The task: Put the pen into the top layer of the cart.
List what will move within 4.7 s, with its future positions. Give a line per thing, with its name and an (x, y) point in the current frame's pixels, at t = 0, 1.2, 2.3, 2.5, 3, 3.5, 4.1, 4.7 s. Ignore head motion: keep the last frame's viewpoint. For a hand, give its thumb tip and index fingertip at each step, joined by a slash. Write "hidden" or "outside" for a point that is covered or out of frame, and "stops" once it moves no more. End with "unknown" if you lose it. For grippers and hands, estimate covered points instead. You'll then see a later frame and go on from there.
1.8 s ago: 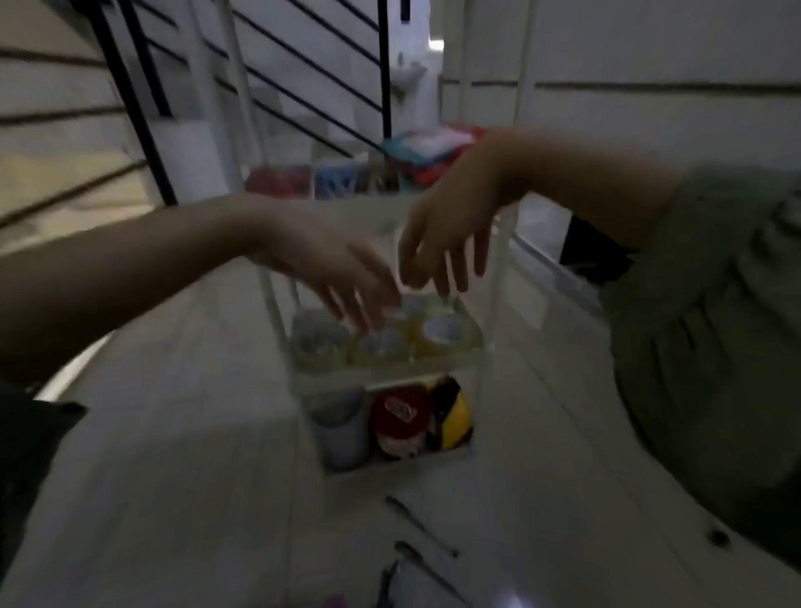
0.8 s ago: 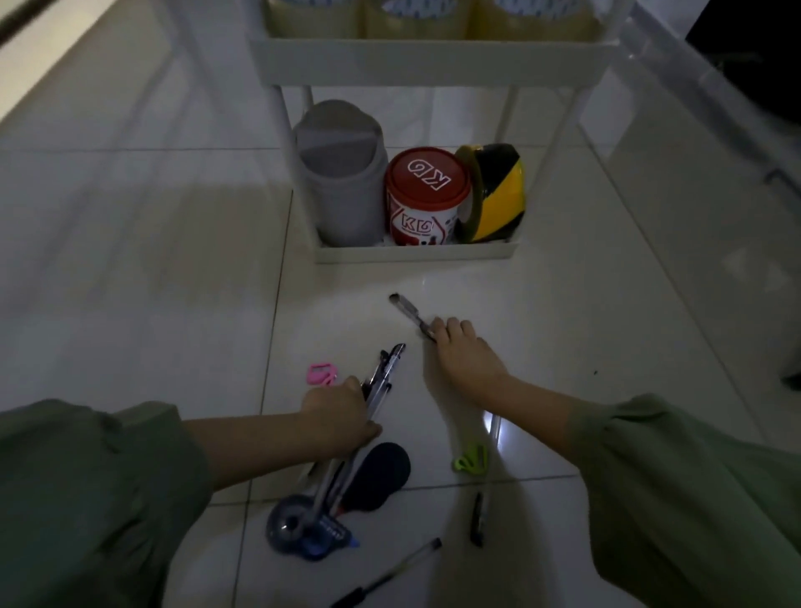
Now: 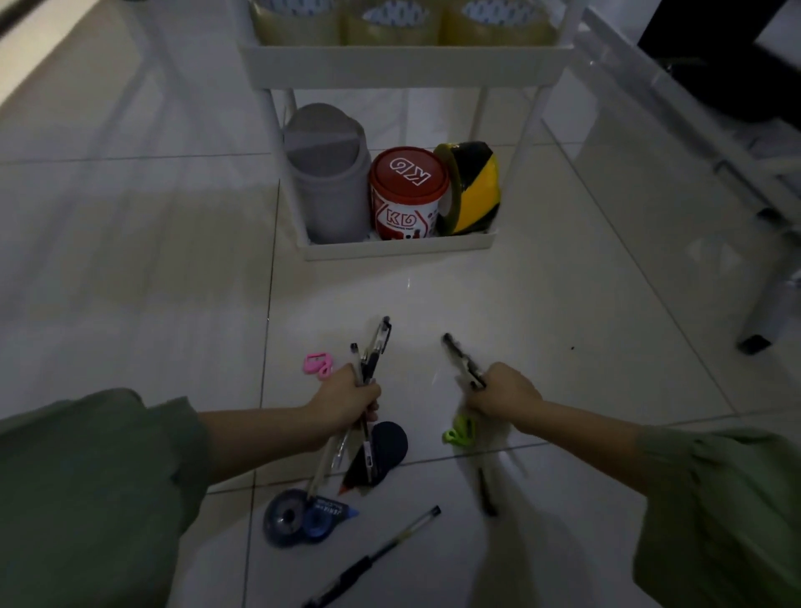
bunch of black and clear pens: (360, 399) (399, 391) (474, 386) (463, 386) (440, 375) (468, 258) (496, 94) (460, 39)
pen with black grip: (373, 558) (373, 558) (401, 535) (382, 519) (417, 353) hidden hidden hidden
left hand: (376, 385)/(374, 388) (400, 342)/(396, 361) (380, 544)/(379, 509) (385, 494)/(380, 486) (421, 330)/(424, 315) (379, 319)/(398, 357) (415, 210)/(444, 193) (452, 161)/(433, 123)
right hand: (457, 380)/(483, 395) (373, 345)/(368, 351) (454, 337)/(458, 340) (429, 331)/(442, 334) (396, 301)/(395, 324) (444, 221)/(445, 222) (429, 128)/(449, 116) (375, 139)/(391, 105)

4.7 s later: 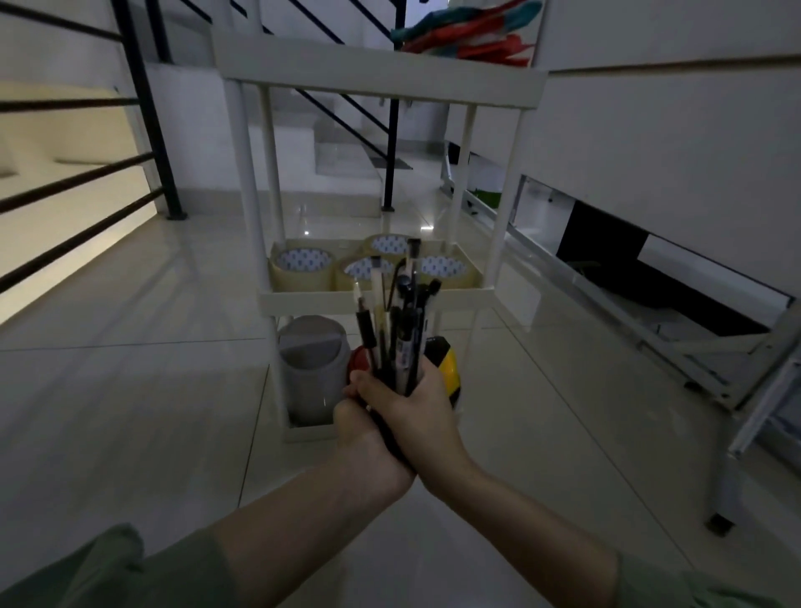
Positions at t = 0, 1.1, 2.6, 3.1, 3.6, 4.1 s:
left hand: (408, 379)/(392, 358) outside outside outside (311, 457)/(305, 464) outside

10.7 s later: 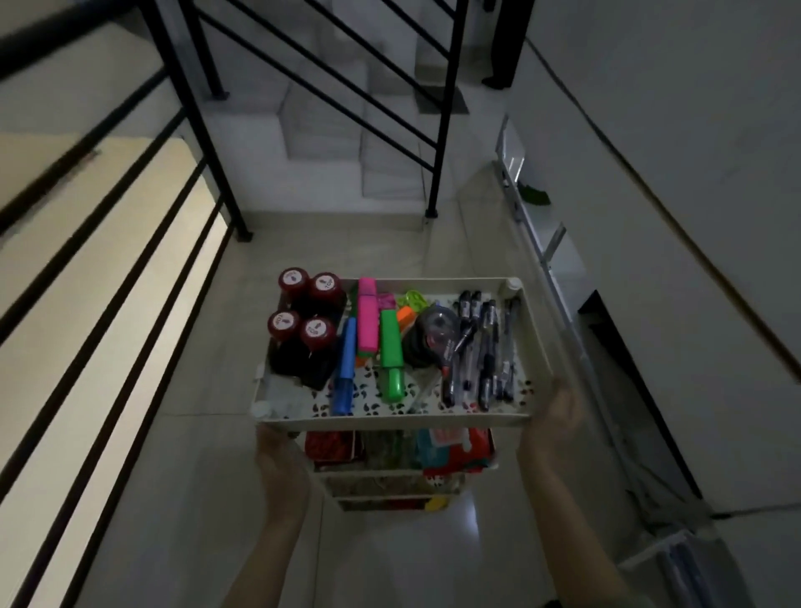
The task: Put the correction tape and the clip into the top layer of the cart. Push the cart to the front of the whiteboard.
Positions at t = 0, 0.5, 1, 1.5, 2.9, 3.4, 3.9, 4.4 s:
white tiered cart: (402, 405) (407, 416) (401, 430) (397, 415) (402, 392) (404, 387) (407, 375) (409, 369)

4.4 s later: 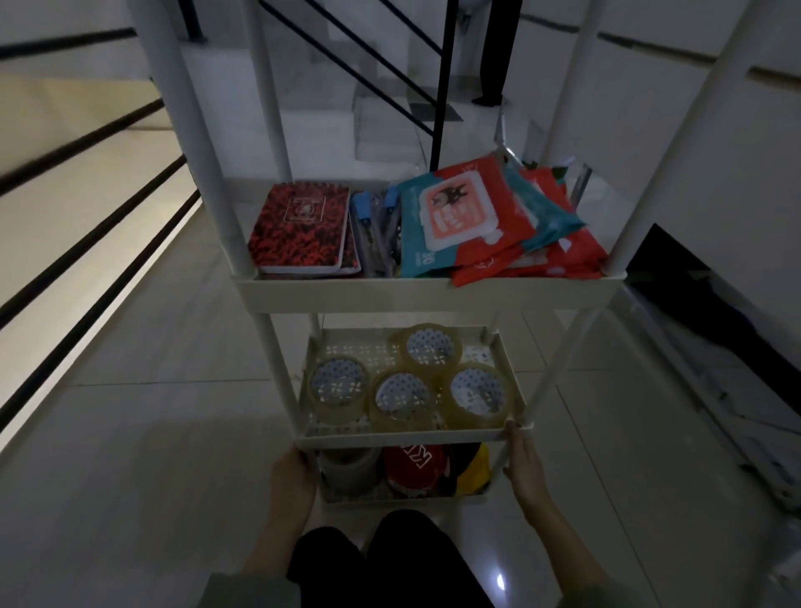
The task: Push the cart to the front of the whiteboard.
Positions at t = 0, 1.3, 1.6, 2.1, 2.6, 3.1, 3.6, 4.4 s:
white tiered cart: (425, 288) (401, 261) (401, 261) (401, 261) (401, 261) (421, 262) (413, 270) (437, 262)
red and teal wet wipe packs: (478, 219) (467, 205) (460, 207) (457, 245) (469, 264) (464, 321) stops
left hand: (304, 457)/(306, 465) (543, 244)/(467, 210) (515, 248)/(458, 239) (517, 237)/(443, 226) outside outside outside outside
right hand: (511, 423)/(501, 421) (555, 240)/(634, 195) (552, 244)/(615, 205) (563, 236)/(596, 235) outside outside outside outside

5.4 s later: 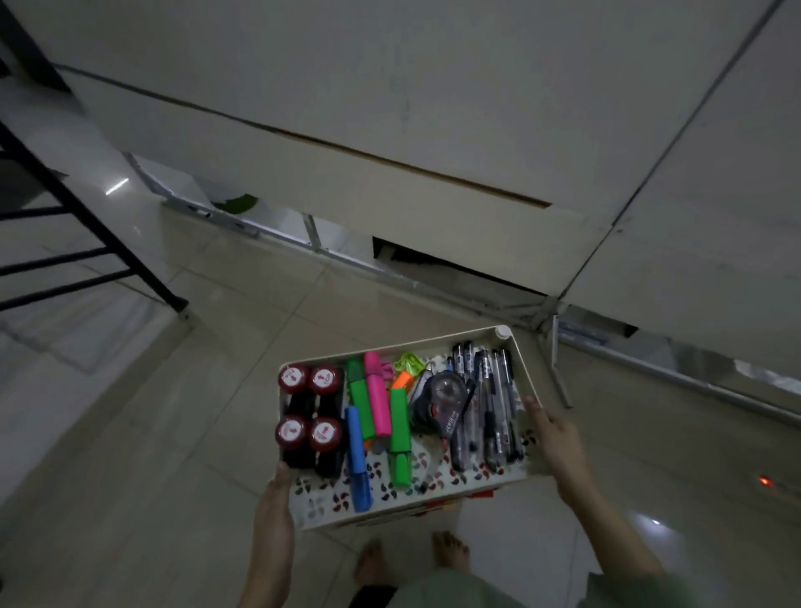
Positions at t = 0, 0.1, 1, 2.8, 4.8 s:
white tiered cart: (403, 429) (410, 433) (415, 387) (456, 327) (470, 263)
left hand: (281, 457)/(293, 452) (280, 449)/(290, 448) (296, 366)/(313, 382) (381, 240)/(387, 251) unknown
right hand: (529, 394)/(517, 431) (528, 396)/(524, 426) (515, 390)/(510, 414) (551, 265)/(542, 282) (572, 200)/(555, 220)

